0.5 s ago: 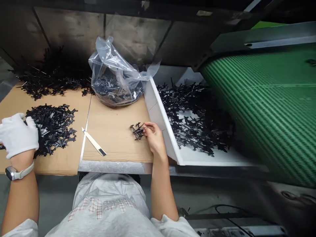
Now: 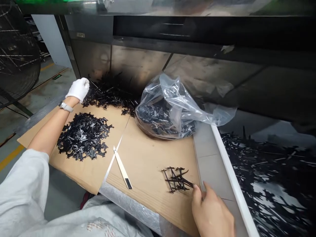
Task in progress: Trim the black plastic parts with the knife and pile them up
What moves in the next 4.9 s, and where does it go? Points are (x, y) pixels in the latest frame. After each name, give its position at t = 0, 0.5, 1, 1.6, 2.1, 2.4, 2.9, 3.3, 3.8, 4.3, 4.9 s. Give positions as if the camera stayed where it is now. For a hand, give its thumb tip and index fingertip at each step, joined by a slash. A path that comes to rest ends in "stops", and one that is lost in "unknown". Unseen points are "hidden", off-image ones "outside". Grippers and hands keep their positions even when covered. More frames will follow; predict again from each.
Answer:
black plastic sprue with molded parts: hidden hidden (89, 100) (87, 104) (122, 145) (126, 151) (118, 165) (131, 164) (117, 168) (125, 179) (184, 187)
left hand: (88, 84)/(88, 84) (96, 80)/(93, 84) (91, 100)/(87, 96) (84, 105)/(82, 107) (114, 151)/(112, 154) (113, 155)/(115, 154) (105, 143)/(110, 154) (85, 123)/(81, 121) (87, 120)/(85, 126) (121, 155)/(119, 168) (91, 126)/(83, 134)
right hand: (195, 185)/(199, 182) (197, 185)/(199, 183) (193, 186)/(194, 184) (191, 189)/(188, 183) (139, 163)/(143, 149) (125, 160)/(119, 168) (131, 160)/(128, 174) (138, 159)/(133, 169) (127, 162)/(126, 172) (135, 176)/(132, 183) (193, 185)/(190, 187)

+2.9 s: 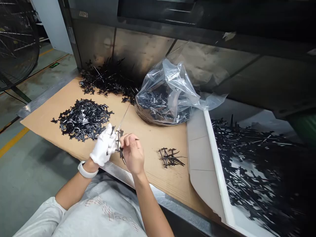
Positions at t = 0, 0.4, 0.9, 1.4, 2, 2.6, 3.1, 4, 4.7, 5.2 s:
black plastic sprue with molded parts: (120, 142) (132, 139) (119, 143) (127, 151) (176, 160) (172, 158) (171, 157) (172, 156) hidden hidden
black plastic sprue with molded parts: hidden hidden hidden hidden hidden hidden hidden (101, 68) (116, 124) (114, 130)
left hand: (108, 124)/(112, 134) (88, 107)/(84, 106) (91, 103)/(88, 110) (123, 134)/(121, 145) (94, 110)/(86, 117) (82, 106)/(82, 104) (88, 81)/(83, 86) (101, 56)/(101, 65) (105, 119)/(106, 122) (104, 123)/(105, 117)
right hand: (133, 135)/(129, 147) (139, 135)/(134, 144) (129, 138)/(128, 146) (137, 144)/(133, 153) (183, 157)/(181, 161) (185, 150)/(187, 164) (178, 144)/(187, 154) (185, 157)/(196, 155) (121, 131)/(113, 132) (120, 129)/(115, 131)

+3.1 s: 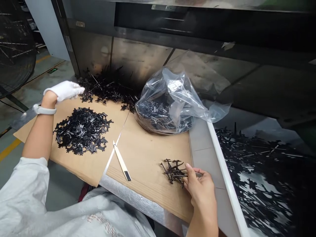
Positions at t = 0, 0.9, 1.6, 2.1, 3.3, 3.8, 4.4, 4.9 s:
black plastic sprue with molded parts: hidden (98, 78) (115, 139) (113, 145) (115, 146) (118, 160) (176, 170) hidden
left hand: (84, 90)/(80, 95) (98, 66)/(98, 75) (103, 133)/(105, 135) (103, 136)/(103, 129) (113, 139)/(114, 141) (103, 133)/(101, 146) (78, 114)/(72, 108) (91, 105)/(89, 101)
right hand: (183, 158)/(192, 168) (191, 173)/(202, 170) (120, 148)/(111, 149) (120, 145)/(114, 147) (116, 158)/(109, 164) (129, 161)/(121, 164) (186, 172)/(183, 172) (134, 113)/(131, 117)

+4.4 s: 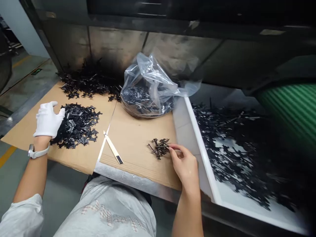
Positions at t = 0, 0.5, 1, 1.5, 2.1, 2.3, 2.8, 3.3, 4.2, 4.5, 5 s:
black plastic sprue with molded parts: hidden hidden (97, 60) (93, 50) (96, 128) (96, 132) (114, 133) (109, 138) (147, 145) (160, 147) hidden
left hand: (64, 110)/(57, 105) (74, 98)/(72, 96) (43, 118)/(47, 119) (52, 118)/(57, 120) (87, 117)/(90, 122) (83, 119)/(87, 125) (80, 113)/(80, 120) (102, 127)/(105, 131) (71, 111)/(67, 113) (64, 109)/(59, 105) (96, 120)/(100, 125)
right hand: (168, 146)/(167, 148) (116, 100)/(114, 104) (97, 69)/(96, 62) (102, 47)/(99, 47) (99, 123)/(96, 121) (96, 146)/(94, 136) (119, 135)/(117, 137) (114, 145)/(110, 150) unknown

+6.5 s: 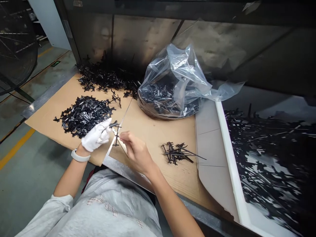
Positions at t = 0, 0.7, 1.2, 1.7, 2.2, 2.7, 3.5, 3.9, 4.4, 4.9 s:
black plastic sprue with molded parts: (117, 135) (179, 152) hidden hidden hidden hidden hidden hidden hidden hidden
black plastic sprue with molded parts: (116, 99) (116, 99) (119, 98) (141, 137) (125, 146) (150, 141) (143, 138) (130, 144) (154, 163) (178, 151)
left hand: (111, 124)/(113, 125) (93, 96)/(82, 90) (121, 91)/(119, 94) (134, 125)/(136, 123) (131, 131)/(126, 136) (89, 99)/(89, 102) (81, 95)/(79, 90) unknown
right hand: (125, 140)/(118, 143) (192, 155)/(186, 154) (176, 152)/(167, 150) (156, 140)/(151, 151) (135, 150)/(133, 161) (158, 147)/(152, 151) (152, 143)/(144, 148) (142, 149)/(135, 152) (170, 164)/(153, 165) (190, 155)/(185, 153)

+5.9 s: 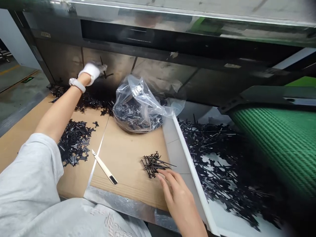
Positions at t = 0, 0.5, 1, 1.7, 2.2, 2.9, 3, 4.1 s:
black plastic sprue with molded parts: (104, 68) (114, 140) (112, 164) (99, 152) (102, 149) (92, 159) (89, 162) (152, 159)
left hand: (110, 71)/(105, 73) (118, 125)/(117, 128) (105, 152)/(107, 157) (85, 143)/(85, 149) (64, 128)/(65, 135) (66, 127)/(63, 132) (84, 139)/(85, 143) (69, 122)/(68, 132)
right hand: (160, 177)/(155, 173) (121, 149)/(121, 138) (115, 166)/(112, 174) (99, 159)/(94, 164) (105, 148)/(100, 154) (101, 161)/(93, 168) (102, 165)/(91, 174) (155, 160)/(149, 160)

